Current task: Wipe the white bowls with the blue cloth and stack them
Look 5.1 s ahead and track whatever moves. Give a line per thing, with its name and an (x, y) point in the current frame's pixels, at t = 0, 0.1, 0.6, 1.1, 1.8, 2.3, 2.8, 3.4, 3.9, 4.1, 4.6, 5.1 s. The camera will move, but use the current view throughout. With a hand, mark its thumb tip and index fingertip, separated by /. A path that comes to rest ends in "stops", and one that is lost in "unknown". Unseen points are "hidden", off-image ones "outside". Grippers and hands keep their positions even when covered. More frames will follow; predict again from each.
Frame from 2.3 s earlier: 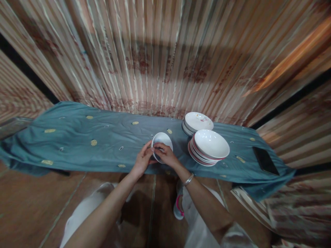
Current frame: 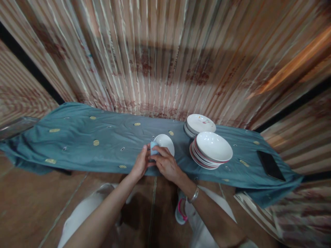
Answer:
white bowl: (164, 147) (164, 147) (164, 150) (163, 149) (157, 147) (150, 138) (150, 139) (150, 139) (156, 144) (157, 145) (156, 142) (152, 143)
blue cloth: (154, 148) (156, 152) (166, 157) (166, 135) (166, 143) (158, 151) (155, 161) (164, 145) (166, 141) (164, 145) (148, 150) (167, 157)
left hand: (147, 144)/(154, 144) (148, 145)/(155, 144) (158, 150)/(153, 143) (159, 150)/(155, 142) (151, 150)/(147, 140) (144, 143)/(138, 135) (143, 143)/(139, 137) (144, 142)/(140, 136) (149, 145)/(146, 139) (149, 144)/(147, 139) (147, 144)/(146, 139) (143, 144)/(143, 142)
right hand: (157, 159)/(148, 159) (158, 162)/(149, 163) (168, 167)/(164, 171) (166, 149)/(159, 142) (168, 141)/(167, 140) (158, 149)/(159, 153) (153, 155)/(155, 162) (164, 142)/(163, 144) (167, 139)/(167, 134) (167, 141)/(163, 136) (150, 150)/(144, 149) (166, 151)/(160, 153)

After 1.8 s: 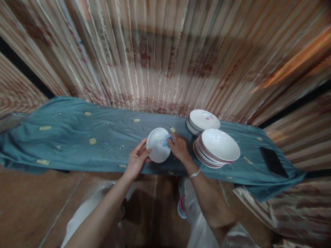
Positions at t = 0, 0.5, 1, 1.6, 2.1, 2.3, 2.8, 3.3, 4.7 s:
white bowl: (159, 145) (150, 136) (151, 137) (151, 137) (157, 142) (158, 143) (157, 140) (153, 141) (214, 126)
blue cloth: (167, 141) (160, 149) (157, 161) (166, 144) (167, 138) (166, 142) (148, 148) (170, 156) (228, 154)
left hand: (153, 149)/(147, 138) (145, 142)/(138, 132) (144, 141)/(139, 134) (145, 141)/(140, 134) (150, 143)/(146, 136) (150, 143)/(148, 136) (148, 142)/(146, 137) (143, 142)/(143, 140) (197, 138)/(187, 130)
right hand: (169, 139)/(168, 137) (160, 147)/(161, 151) (155, 155)/(157, 161) (167, 140)/(165, 142) (169, 136)/(168, 131) (169, 138)/(165, 133) (151, 148)/(144, 147) (168, 149)/(162, 151) (237, 140)/(229, 129)

